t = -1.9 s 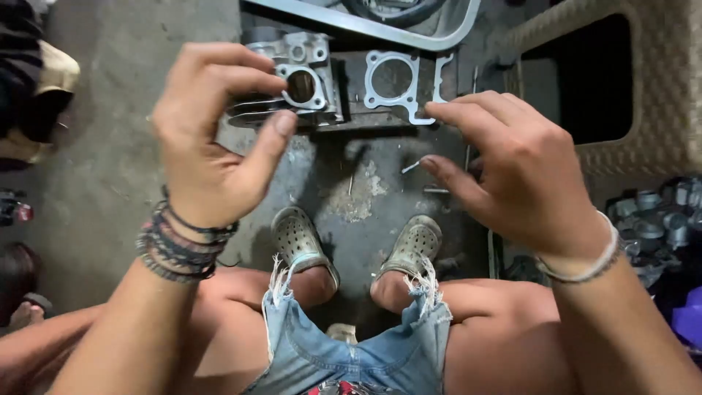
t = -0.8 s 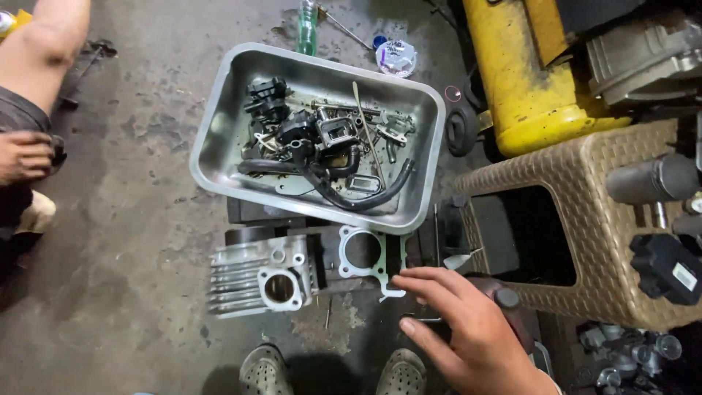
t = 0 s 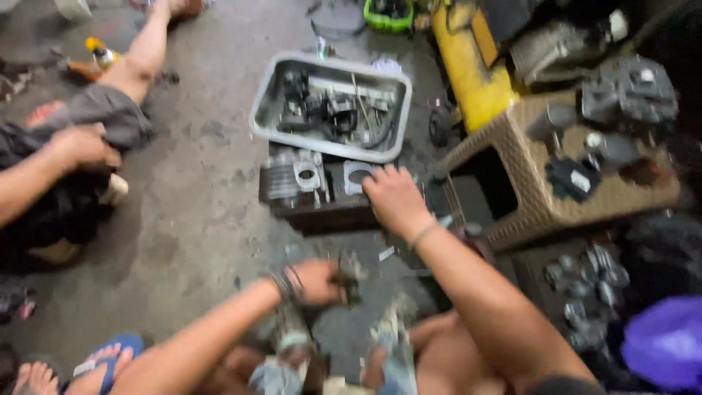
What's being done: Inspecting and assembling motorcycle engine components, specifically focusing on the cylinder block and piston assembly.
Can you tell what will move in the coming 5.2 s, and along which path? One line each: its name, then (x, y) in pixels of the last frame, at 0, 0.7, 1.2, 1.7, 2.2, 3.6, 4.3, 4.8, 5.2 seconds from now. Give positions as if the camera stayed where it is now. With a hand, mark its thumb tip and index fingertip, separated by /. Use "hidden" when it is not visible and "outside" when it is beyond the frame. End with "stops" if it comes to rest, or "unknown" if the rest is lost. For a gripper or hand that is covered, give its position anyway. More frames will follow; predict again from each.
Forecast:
finned aluminium cylinder block: (294, 180) (309, 182) (312, 179) (320, 188) (311, 188) (300, 182) stops
grey cylinder gasket: (360, 178) (387, 166) (395, 177) (383, 197) (365, 166) (357, 157) stops
left hand: (345, 308)/(337, 300) (323, 209)/(299, 143) (311, 202)/(299, 155) (324, 192)/(298, 171) (312, 178)/(295, 181) (334, 176)/(314, 126) (413, 206)/(419, 176) (389, 204)/(394, 175) (386, 197)/(390, 170)
right hand: (379, 205)/(373, 193) (413, 160)/(402, 146) (425, 183)/(415, 167) (410, 197)/(399, 182) (390, 168)/(378, 155) (418, 121)/(440, 80) (436, 225)/(443, 217) (416, 267)/(417, 269) (416, 267)/(417, 271)

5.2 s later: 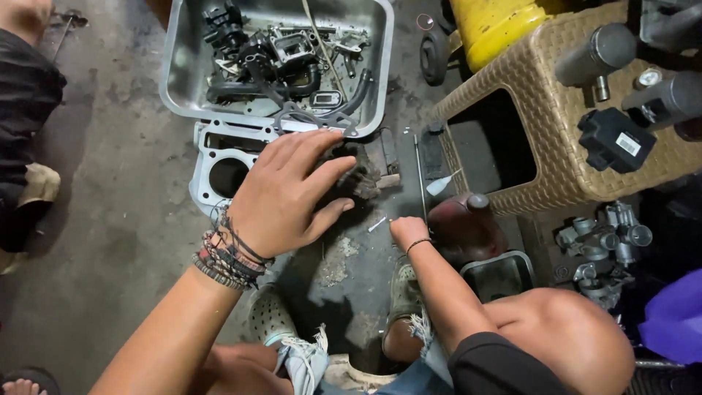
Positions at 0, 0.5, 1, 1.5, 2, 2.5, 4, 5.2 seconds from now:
finned aluminium cylinder block: (228, 167) (228, 167) (228, 167) (228, 167) (228, 167) (228, 167) (236, 169) (232, 184)
thin metal scraper blade: (325, 252) (325, 252) (325, 252) (325, 252) (325, 252) (310, 254) (309, 154) (230, 174)
left hand: (351, 198)/(353, 158) (324, 199)/(318, 162) (242, 224)/(227, 184) (154, 262)/(126, 222) (183, 237)/(163, 202) (207, 218)/(172, 172) (283, 204)/(189, 117) (230, 184)/(157, 141)
right hand: (400, 228)/(401, 233) (398, 230)/(403, 230) (353, 248)/(355, 247) (339, 257)/(334, 251) (337, 251)/(339, 246) (321, 259)/(320, 249) (337, 165)/(339, 164) (257, 166)/(231, 159)

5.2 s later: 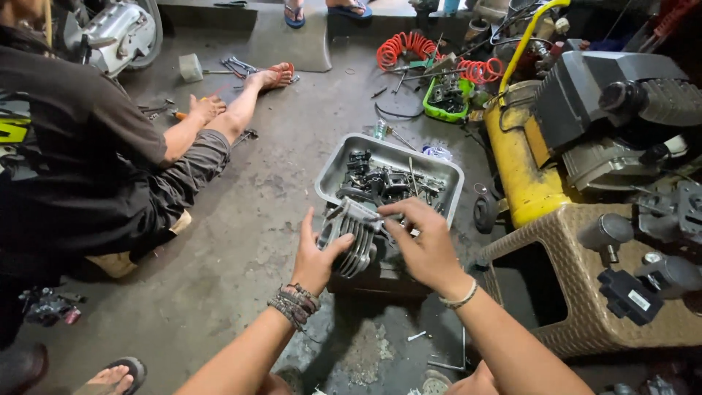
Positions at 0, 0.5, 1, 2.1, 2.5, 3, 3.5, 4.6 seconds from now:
thin metal scraper blade: (377, 219) (366, 224) hidden (359, 224) (362, 215) (367, 222) (374, 224) (377, 223)
left hand: (355, 234)/(312, 204) (355, 239)/(323, 211) (349, 238)/(330, 213) (358, 268)/(316, 206) (359, 263)/(309, 205) (361, 272)/(321, 205) (362, 274)/(321, 208) (361, 272)/(325, 210)
right hand: (390, 221)/(379, 213) (374, 224)/(371, 224) (360, 242)/(356, 238) (367, 228)/(356, 220) (367, 233)/(363, 233) (369, 236)/(368, 235) (369, 241)/(371, 240) (370, 243)/(374, 243)

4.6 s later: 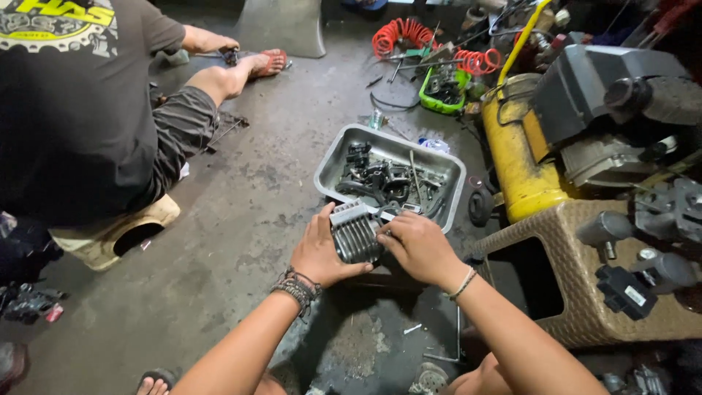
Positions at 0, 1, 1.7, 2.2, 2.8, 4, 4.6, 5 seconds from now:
right hand: (381, 237)/(385, 238) (386, 233)/(387, 232) (388, 228)/(379, 221) (388, 236)/(387, 238) (383, 231)/(380, 228) (397, 211)/(388, 210) (396, 233)/(400, 240) (386, 233)/(384, 231)

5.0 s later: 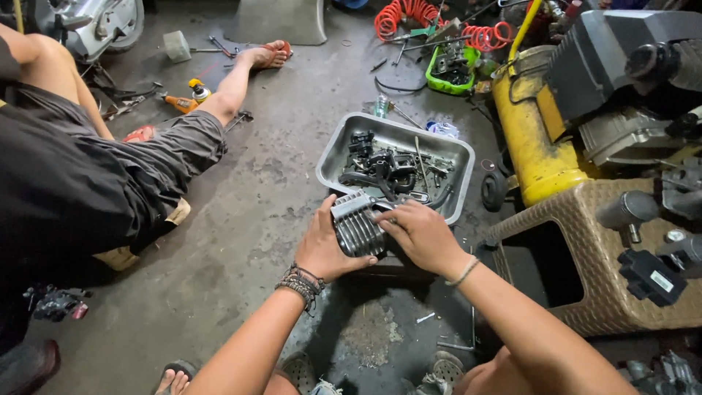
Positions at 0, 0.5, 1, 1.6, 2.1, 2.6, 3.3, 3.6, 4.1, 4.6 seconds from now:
right hand: (384, 224)/(382, 222) (394, 204)/(388, 208) (382, 234)/(384, 233) (377, 229)/(378, 228) (382, 216)/(380, 213) (375, 216)/(374, 214) (374, 212)/(371, 207) (384, 229)/(389, 229) (378, 223)/(380, 221) (376, 211)/(376, 210)

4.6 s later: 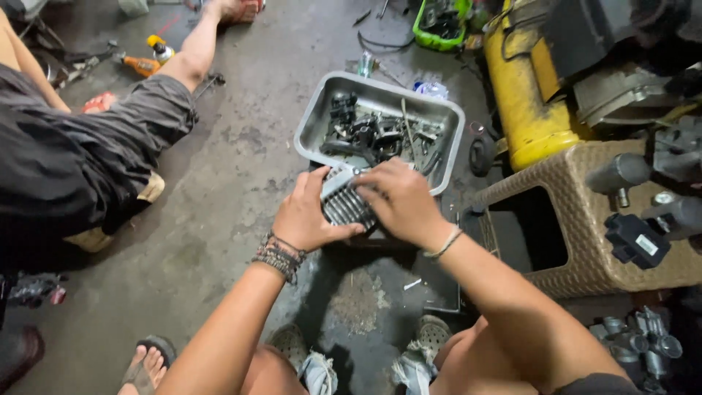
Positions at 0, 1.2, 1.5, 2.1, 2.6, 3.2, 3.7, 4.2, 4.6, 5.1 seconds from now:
thin metal scraper blade: hidden (362, 173) (374, 174) (376, 179) (371, 180) (364, 182) (360, 179) (383, 192) (362, 182) (353, 178)
right hand: (362, 186)/(362, 185) (360, 191)/(360, 189) (389, 182)/(393, 191) (373, 209)/(385, 213) (359, 194)/(355, 189) (377, 196)/(386, 201) (367, 199)/(361, 194) (390, 203)/(398, 209) (361, 212)/(360, 208) (363, 196)/(362, 193)

